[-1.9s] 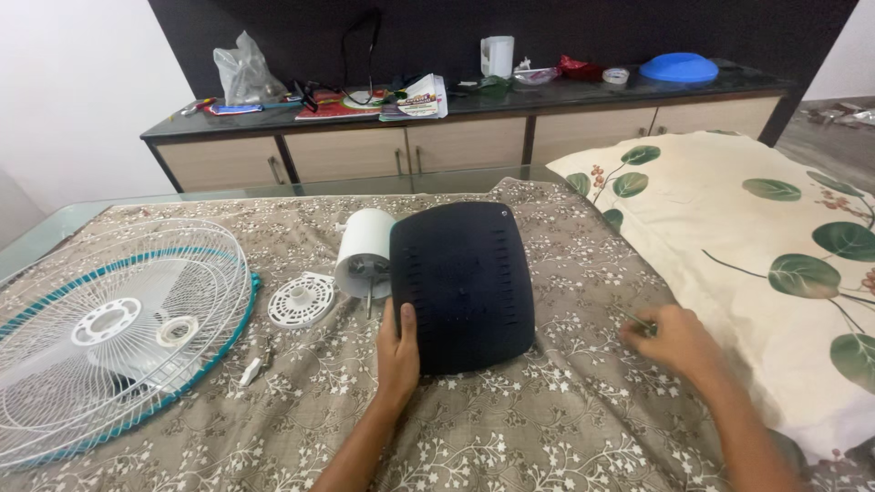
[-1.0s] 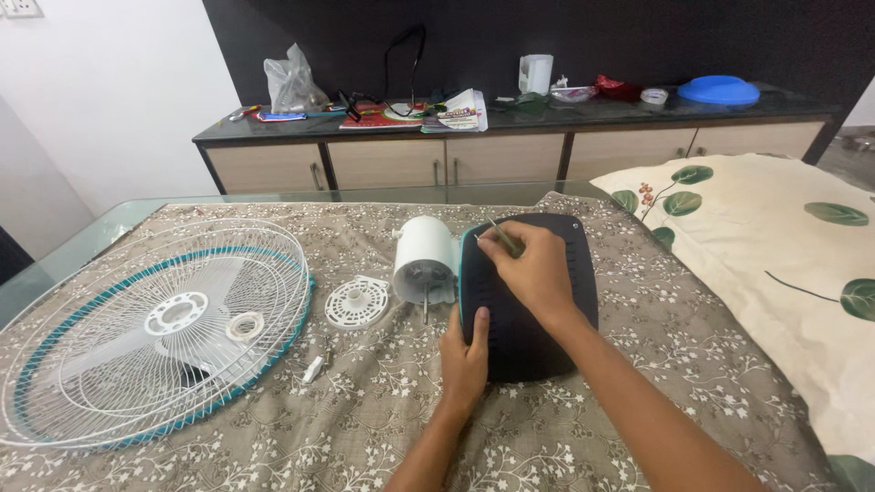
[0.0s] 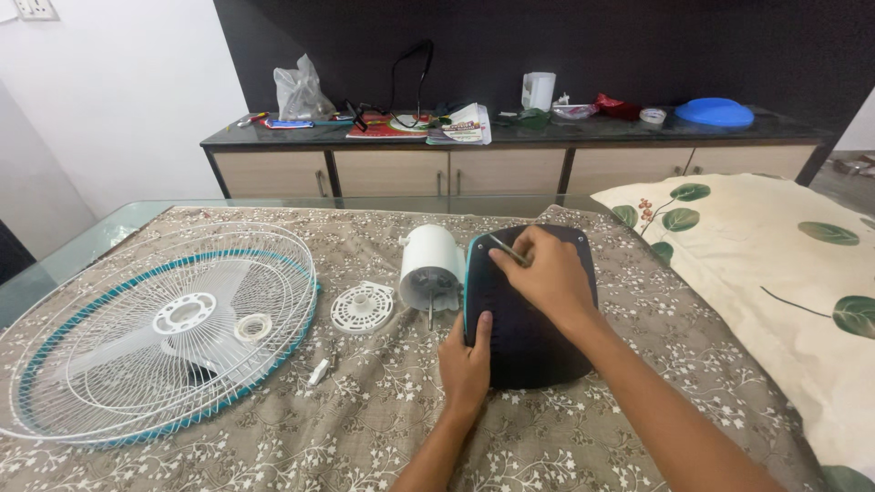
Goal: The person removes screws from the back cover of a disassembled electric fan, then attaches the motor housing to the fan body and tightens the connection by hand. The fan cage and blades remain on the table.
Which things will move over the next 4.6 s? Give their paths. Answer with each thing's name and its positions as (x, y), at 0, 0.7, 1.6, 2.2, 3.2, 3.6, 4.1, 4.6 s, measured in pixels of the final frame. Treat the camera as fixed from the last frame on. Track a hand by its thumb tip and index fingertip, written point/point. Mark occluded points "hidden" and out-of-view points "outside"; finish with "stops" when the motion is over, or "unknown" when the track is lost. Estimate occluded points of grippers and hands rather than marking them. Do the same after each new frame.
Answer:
green screwdriver: (510, 250) (508, 253) (488, 247) (491, 251) hidden hidden hidden (485, 250)
right hand: (494, 258)/(516, 259) (511, 261)/(514, 252) (509, 262)/(507, 259) (506, 264)/(506, 243) (500, 251)/(496, 247) (497, 249)/(503, 251) (509, 253)/(510, 253) (496, 257)/(510, 256)

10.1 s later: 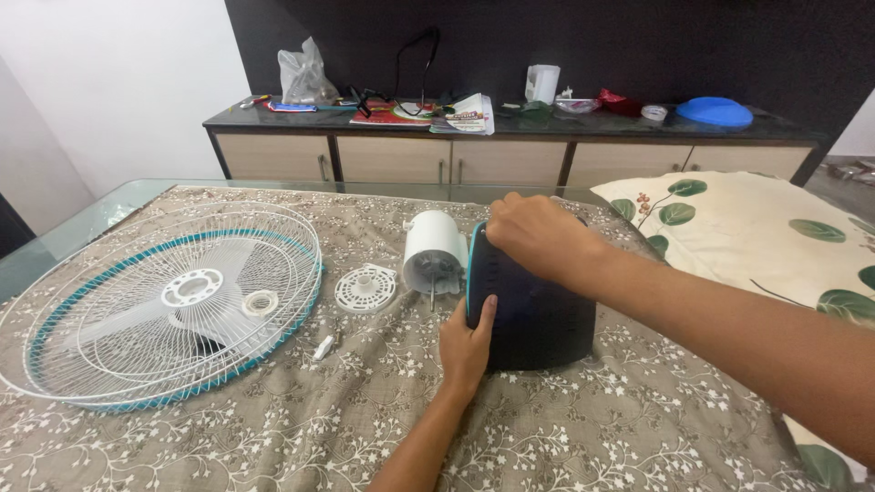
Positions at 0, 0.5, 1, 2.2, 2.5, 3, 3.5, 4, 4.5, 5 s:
green screwdriver: (494, 231) (494, 230) (491, 230) (573, 275) (635, 315) (714, 335) (680, 342) (628, 358) (616, 363) (614, 364)
right hand: (516, 235)/(514, 234) (521, 234)/(527, 237) (524, 234)/(526, 234) (572, 286)/(577, 285) (618, 315)/(626, 312) (702, 349)/(702, 342) (672, 353)/(676, 347) (603, 362)/(601, 359) stops

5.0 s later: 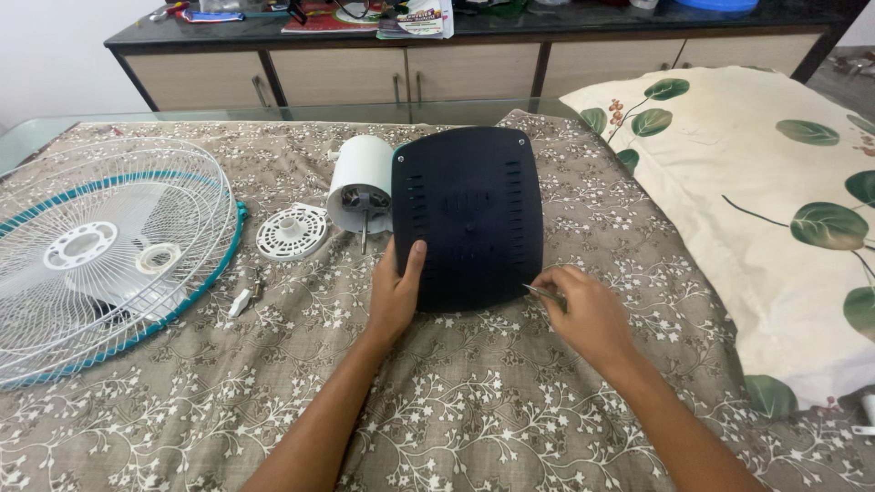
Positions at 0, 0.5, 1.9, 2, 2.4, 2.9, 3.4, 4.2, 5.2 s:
green screwdriver: (550, 294) (547, 291) (566, 288) (568, 294) (561, 297) (561, 296) (564, 295) (547, 289) (561, 296)
right hand: (542, 297)/(534, 286) (542, 296)/(536, 284) (568, 299)/(573, 286) (574, 306)/(570, 295) (569, 309)/(560, 297) (569, 307)/(561, 297) (572, 305)/(565, 291) (551, 289)/(566, 292) (557, 298)/(565, 290)

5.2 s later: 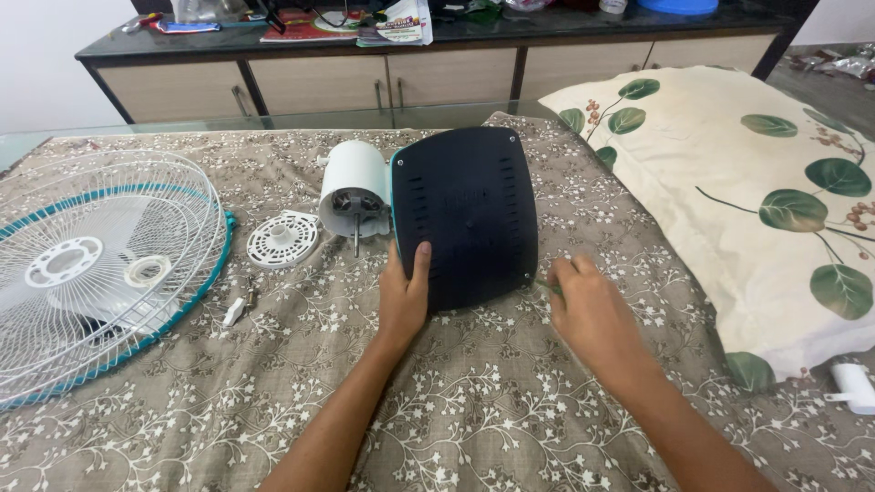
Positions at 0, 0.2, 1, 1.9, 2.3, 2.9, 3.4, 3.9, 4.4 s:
right hand: (550, 291)/(557, 282) (544, 287)/(553, 283) (550, 295)/(555, 287) (545, 287)/(555, 289) (550, 289)/(549, 284) (548, 284)/(541, 309) (549, 290)/(555, 282) (546, 283)/(549, 301) (544, 295)/(552, 282)

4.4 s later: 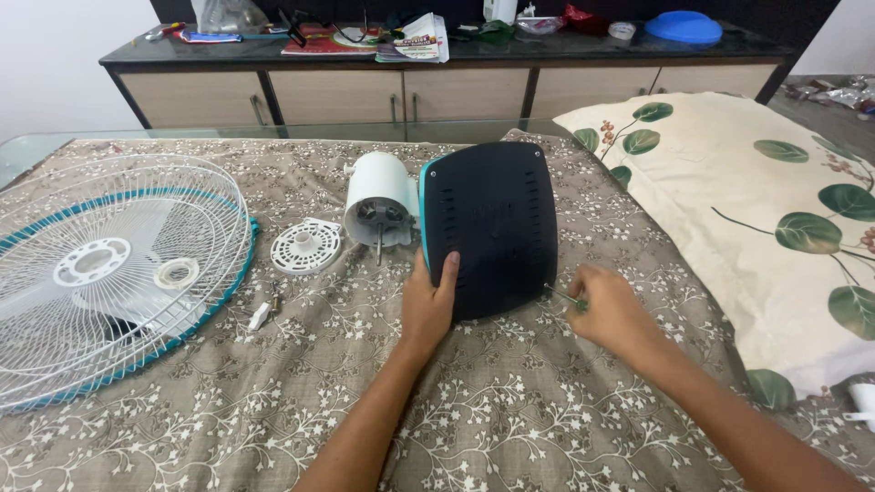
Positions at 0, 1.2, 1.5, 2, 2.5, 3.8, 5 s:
green screwdriver: (571, 301) (571, 303) (638, 269) (661, 275) (641, 280) (473, 315) (481, 324)
left hand: (454, 254)/(443, 243) (452, 254)/(443, 246) (450, 255)/(446, 253) (438, 248)/(442, 250) (425, 249)/(432, 271) (440, 253)/(445, 262) (442, 254)/(446, 263)
right hand: (567, 306)/(575, 294) (570, 298)/(560, 302) (622, 265)/(620, 278) (647, 291)/(645, 281) (633, 294)/(640, 296) (463, 318)/(462, 305) (488, 338)/(495, 329)

